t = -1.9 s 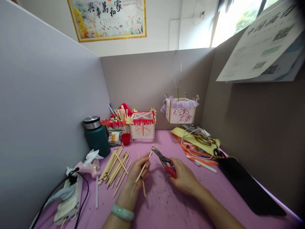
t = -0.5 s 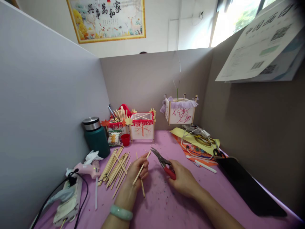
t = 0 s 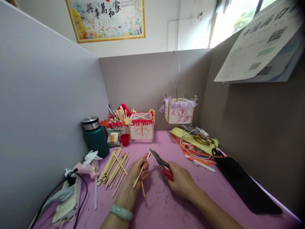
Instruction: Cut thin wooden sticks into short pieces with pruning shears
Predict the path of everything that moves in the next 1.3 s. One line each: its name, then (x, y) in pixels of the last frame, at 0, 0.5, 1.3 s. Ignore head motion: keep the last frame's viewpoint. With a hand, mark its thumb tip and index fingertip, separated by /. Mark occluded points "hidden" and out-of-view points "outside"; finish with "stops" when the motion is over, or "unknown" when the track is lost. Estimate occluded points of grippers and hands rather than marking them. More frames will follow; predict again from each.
red-handled pruning shears: (163, 164) (162, 164) (174, 160)
thin wooden stick: (142, 181) (142, 182) (129, 153)
left hand: (148, 160)/(150, 156) (148, 162)/(150, 154) (133, 158)/(132, 156)
right hand: (170, 178)/(168, 172) (169, 180)/(166, 169) (175, 169)/(179, 160)

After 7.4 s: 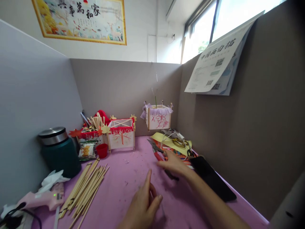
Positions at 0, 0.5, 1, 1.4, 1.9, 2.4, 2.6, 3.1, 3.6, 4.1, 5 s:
red-handled pruning shears: (159, 155) (169, 149) (168, 149) (166, 150) (162, 155) stops
black smartphone: (212, 178) (212, 178) (212, 178) (212, 178) (205, 177) (186, 178) (142, 180) (125, 174) (126, 176) (129, 177) (131, 178)
left hand: (158, 195)/(150, 170) (155, 204)/(161, 187) (157, 201)/(162, 196) (153, 197)/(157, 203) (152, 197)/(157, 199) (153, 192)/(157, 184) (140, 174)/(147, 167) (122, 167)/(135, 164) (120, 167)/(135, 166) (130, 183)/(133, 169) (124, 167)/(132, 167)
right hand: (158, 164)/(162, 159) (169, 150)/(175, 146) (168, 150)/(173, 145) (163, 150)/(171, 147) (199, 175)/(207, 164) (182, 175)/(188, 159) (143, 180)/(151, 160) (138, 175)/(136, 164) (136, 178)/(136, 167) (139, 174)/(136, 168) (139, 173)/(137, 169)

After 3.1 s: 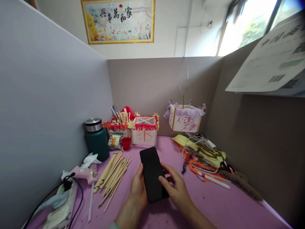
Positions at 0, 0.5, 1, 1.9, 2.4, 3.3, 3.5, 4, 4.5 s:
black smartphone: (153, 174) (153, 175) (155, 177) (155, 178) (154, 177) (228, 186) (244, 191) (249, 200) (249, 200)
left hand: (145, 163)/(158, 164) (144, 163)/(158, 166) (153, 182)/(156, 169) (147, 164)/(154, 166) (147, 164)/(158, 165) (159, 172)/(164, 169) (161, 173)/(165, 171) (162, 175)/(168, 178) (146, 165)/(146, 175)
right hand: (162, 177)/(160, 165) (159, 179)/(159, 167) (163, 175)/(159, 168) (164, 175)/(160, 169) (161, 178)/(160, 169) (229, 201)/(237, 176) (247, 207)/(258, 185) (215, 199)/(217, 183) (187, 167)/(186, 168)

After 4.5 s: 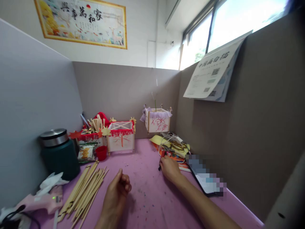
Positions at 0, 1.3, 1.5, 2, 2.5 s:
crumpled white tissue: hidden hidden hidden (126, 169) (138, 175)
right hand: (162, 163)/(161, 164) (139, 179)/(135, 182) (140, 180)/(136, 182) (135, 177)/(134, 166) (139, 170)/(139, 165)

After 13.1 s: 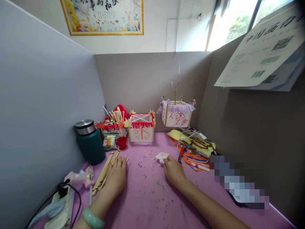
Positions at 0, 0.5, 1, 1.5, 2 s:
crumpled white tissue: (162, 157) (159, 139) (143, 144) (133, 148) hidden
left hand: (123, 168)/(125, 158) (111, 169)/(117, 160) (109, 172)/(118, 161) (109, 172)/(118, 160) (112, 169)/(118, 160)
right hand: (169, 161)/(167, 161) (163, 145)/(161, 145) (149, 147)/(147, 148) (138, 154)/(137, 155) unknown

